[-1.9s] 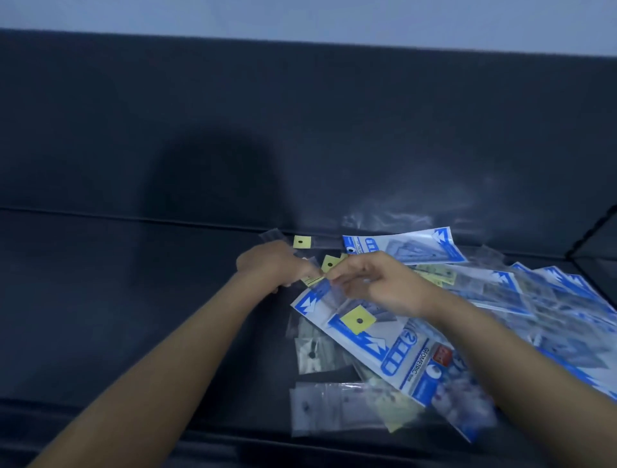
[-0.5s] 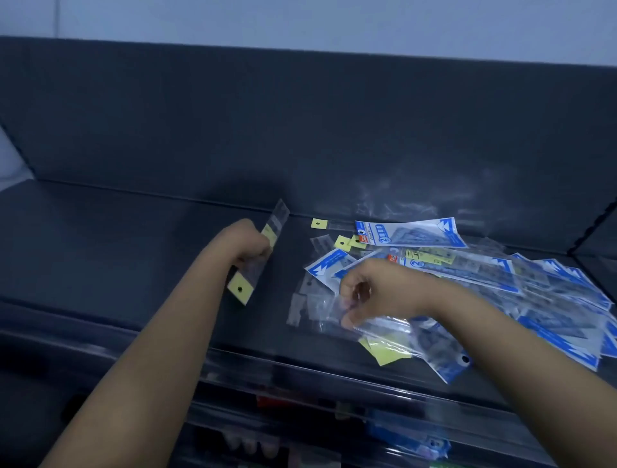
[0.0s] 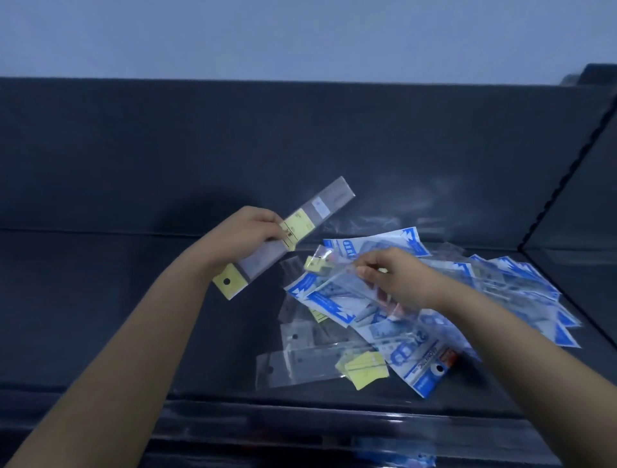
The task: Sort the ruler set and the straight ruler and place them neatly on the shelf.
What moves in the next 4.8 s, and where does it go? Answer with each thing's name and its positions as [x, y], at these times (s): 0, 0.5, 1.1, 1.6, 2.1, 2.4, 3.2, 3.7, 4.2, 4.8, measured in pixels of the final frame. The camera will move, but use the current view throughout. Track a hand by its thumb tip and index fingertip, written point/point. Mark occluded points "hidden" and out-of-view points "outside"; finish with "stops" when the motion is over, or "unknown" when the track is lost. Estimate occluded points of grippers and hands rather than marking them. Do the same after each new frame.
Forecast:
straight ruler in yellow-tagged sleeve: [285, 237] [479, 239] outside outside outside outside stops
straight ruler in clear sleeve: [371, 288] [575, 328] outside outside outside outside [600, 262] [594, 262] stops
left hand: [283, 233]/[285, 243] [485, 237]/[494, 244] outside outside outside outside [589, 254]/[569, 248] [581, 291]/[520, 266] [389, 328]/[348, 316] [313, 264]/[298, 259]
right hand: [358, 267]/[359, 282] [578, 327]/[547, 304] outside outside outside outside outside outside/[591, 255] [443, 322]/[431, 303] [353, 274]/[343, 251]

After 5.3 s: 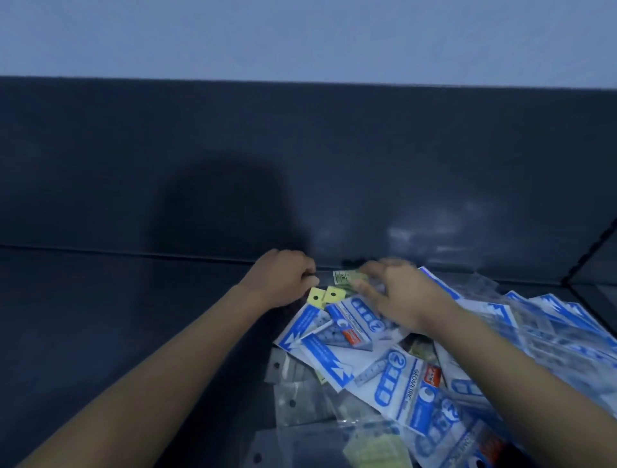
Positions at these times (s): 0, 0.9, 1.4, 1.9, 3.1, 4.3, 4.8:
straight ruler in yellow-tagged sleeve: [345, 278] [357, 252] outside outside outside hidden outside
blue and white ruler set pack: [415, 285] [440, 299] outside outside outside outside outside
left hand: [317, 274]/[312, 273] [333, 245]/[335, 249] [614, 316]/outside outside outside outside outside
right hand: [353, 280]/[357, 269] [426, 284]/[433, 272] outside outside outside outside outside

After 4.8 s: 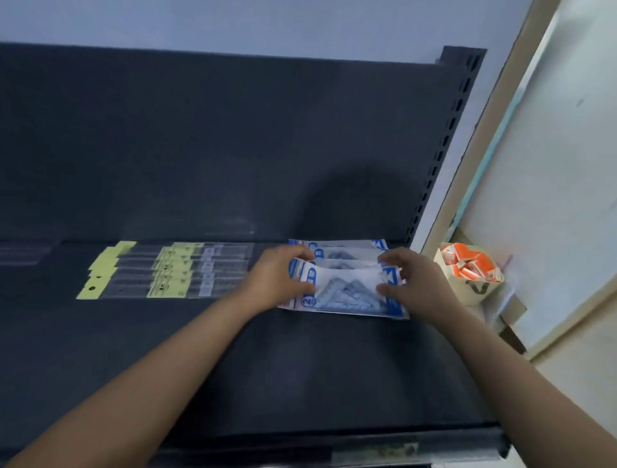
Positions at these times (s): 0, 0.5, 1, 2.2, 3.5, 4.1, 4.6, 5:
straight ruler in clear sleeve: hidden hidden hidden outside outside outside outside [4, 265]
left hand: [312, 288]/[311, 261] [273, 280]/[247, 247] outside outside outside outside outside outside
right hand: [376, 288]/[377, 261] [312, 266]/[313, 242] outside outside outside outside outside outside

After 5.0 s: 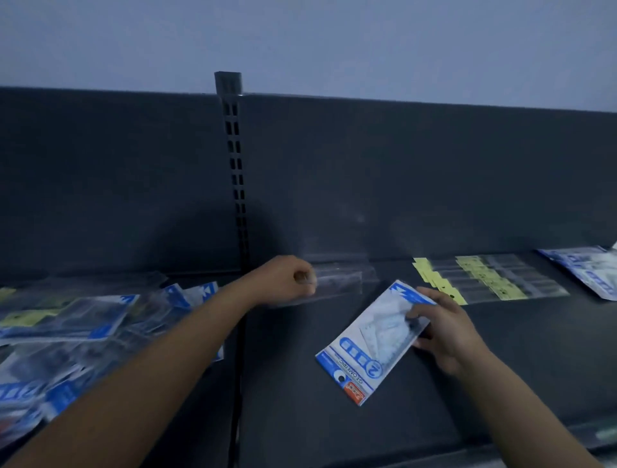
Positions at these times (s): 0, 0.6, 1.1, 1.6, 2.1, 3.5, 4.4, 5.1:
straight ruler in clear sleeve: [316, 287] [338, 273] [332, 281] stops
blue and white ruler set pack: [376, 342] [386, 313] [544, 322] outside outside hidden hidden hidden
left hand: [313, 289]/[311, 291] [374, 269]/[368, 275] [530, 300]/[530, 301] outside outside/[601, 259] outside outside outside
right hand: [406, 315]/[408, 292] [417, 288]/[421, 286] [604, 312]/[602, 314] outside outside outside outside outside

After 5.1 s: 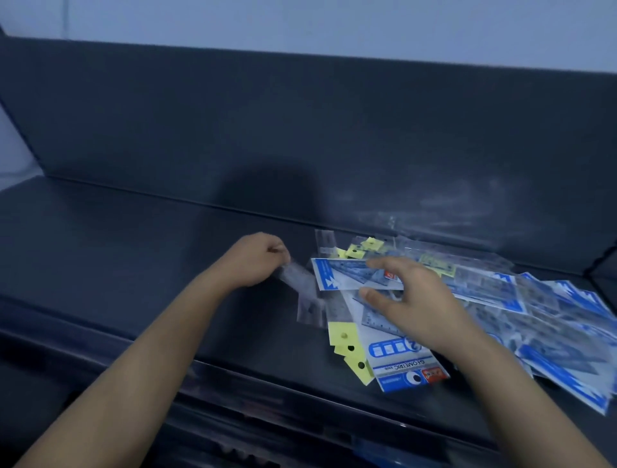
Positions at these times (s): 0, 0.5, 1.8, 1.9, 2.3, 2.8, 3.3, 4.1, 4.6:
straight ruler in clear sleeve: [304, 282] [285, 277] [322, 211] [316, 219] [329, 205] [380, 216] [407, 258] [413, 254] [429, 266]
left hand: [284, 254]/[286, 263] [257, 249]/[261, 247] [306, 213]/[308, 210] [303, 214]/[304, 213] [313, 203]/[321, 206] [355, 207]/[353, 210] [389, 232]/[388, 235] [433, 245]/[436, 262] [455, 255]/[457, 271]
right hand: [358, 286]/[362, 257] [343, 285]/[345, 261] [439, 279]/[438, 267] [434, 279]/[431, 266] [414, 273]/[410, 261] [501, 288]/[499, 277] [539, 299]/[530, 284] [557, 381]/[555, 328] [575, 382]/[547, 358]

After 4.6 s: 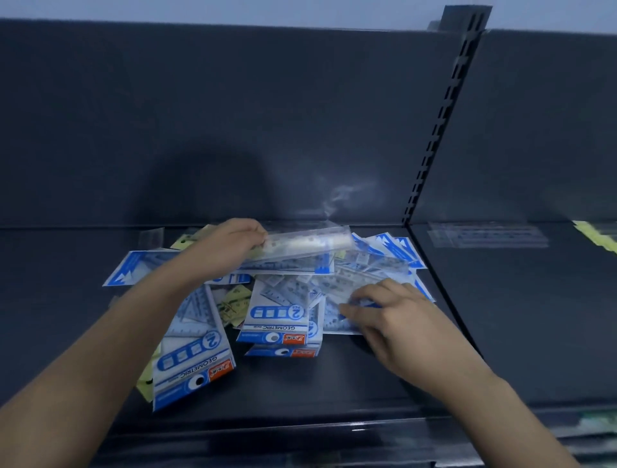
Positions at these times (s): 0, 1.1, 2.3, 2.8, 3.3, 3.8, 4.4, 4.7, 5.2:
straight ruler in clear sleeve: [292, 243] [515, 261] [489, 230] [486, 242] stops
blue and white ruler set pack: [357, 309] [580, 305] [589, 256] outside outside outside outside outside outside
left hand: [264, 233]/[263, 249] [510, 254]/[517, 268] [546, 199]/[523, 216] outside outside outside outside outside outside
right hand: [359, 331]/[339, 315] outside outside outside outside outside outside outside outside

